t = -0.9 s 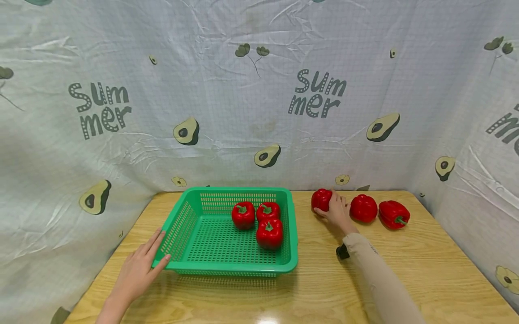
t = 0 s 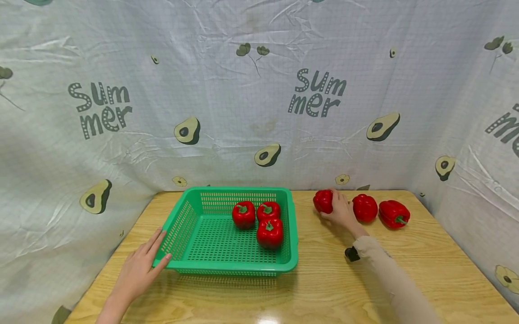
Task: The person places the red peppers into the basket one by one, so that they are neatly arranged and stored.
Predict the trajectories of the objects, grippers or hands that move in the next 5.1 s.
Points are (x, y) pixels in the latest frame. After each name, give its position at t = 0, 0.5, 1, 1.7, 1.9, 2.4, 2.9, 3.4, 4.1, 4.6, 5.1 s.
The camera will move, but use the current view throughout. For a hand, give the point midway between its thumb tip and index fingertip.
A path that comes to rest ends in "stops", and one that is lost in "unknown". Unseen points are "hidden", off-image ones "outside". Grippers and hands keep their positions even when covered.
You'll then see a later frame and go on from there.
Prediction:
red bell pepper: (324, 202) (327, 206) (325, 208) (319, 208) (314, 205) (296, 201) (271, 202) (249, 207) (236, 217) (238, 229) (243, 232)
right hand: (322, 201) (325, 207) (321, 208) (311, 207) (304, 205) (282, 201) (257, 204) (237, 205) (223, 218) (226, 233) (231, 235)

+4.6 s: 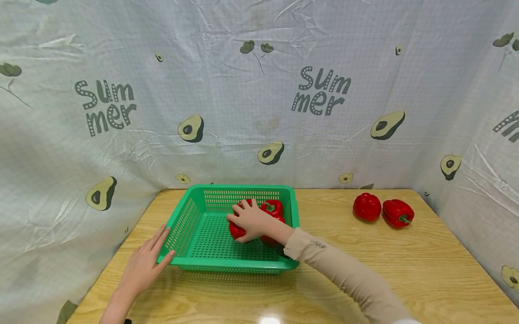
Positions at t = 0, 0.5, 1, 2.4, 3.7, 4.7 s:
right hand: (229, 230) (234, 233) (235, 235) (256, 221) (345, 214) (359, 209)

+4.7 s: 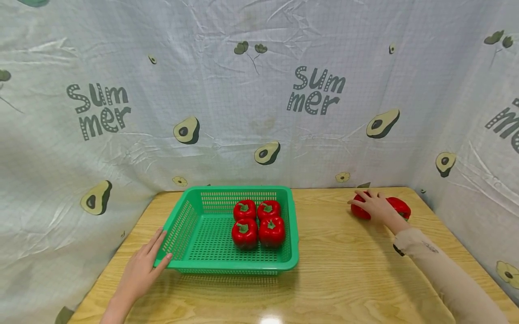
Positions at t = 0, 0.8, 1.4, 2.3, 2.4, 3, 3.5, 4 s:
red bell pepper: (362, 207) (365, 210) (363, 212) (341, 211) (338, 210) (316, 204) (292, 195) (266, 194)
right hand: (356, 208) (358, 211) (354, 213) (332, 212) (329, 211) (307, 206) (281, 196) (256, 195)

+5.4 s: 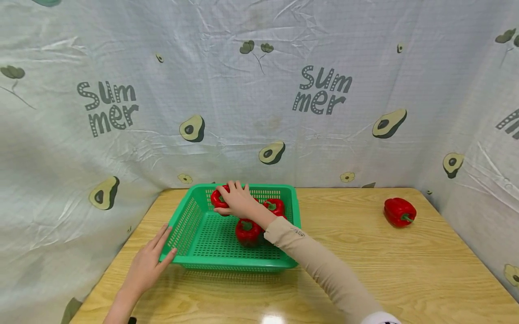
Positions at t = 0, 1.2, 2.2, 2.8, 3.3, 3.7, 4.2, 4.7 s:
red bell pepper: (224, 200) (227, 210) stops
right hand: (212, 199) (216, 211) (215, 209) (222, 198) (241, 198) (262, 211) (292, 225) (325, 229)

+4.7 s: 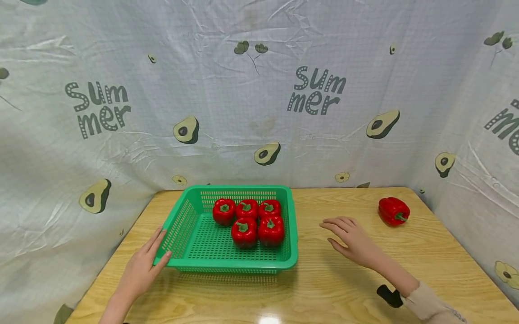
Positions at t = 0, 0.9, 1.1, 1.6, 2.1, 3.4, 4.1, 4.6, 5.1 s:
red bell pepper: (393, 212) (393, 212) (393, 212) (393, 212) (392, 212) (393, 214) (385, 217) (369, 214) (348, 214)
right hand: (319, 232) (379, 226) (383, 223) (386, 217) (384, 216) (384, 217) (374, 219) (356, 216) (336, 216)

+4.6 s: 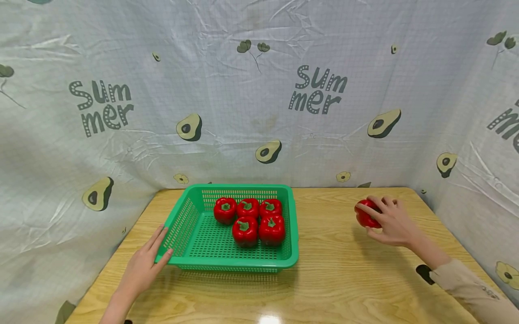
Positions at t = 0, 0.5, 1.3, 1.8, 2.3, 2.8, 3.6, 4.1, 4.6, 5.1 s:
red bell pepper: (370, 213) (349, 212) (295, 209) (260, 207) (231, 215) (216, 217) (218, 227) (220, 230) stops
right hand: (357, 215) (337, 215) (283, 214) (249, 213) (218, 213) (202, 217) (203, 233) (208, 235) (208, 232) (210, 226)

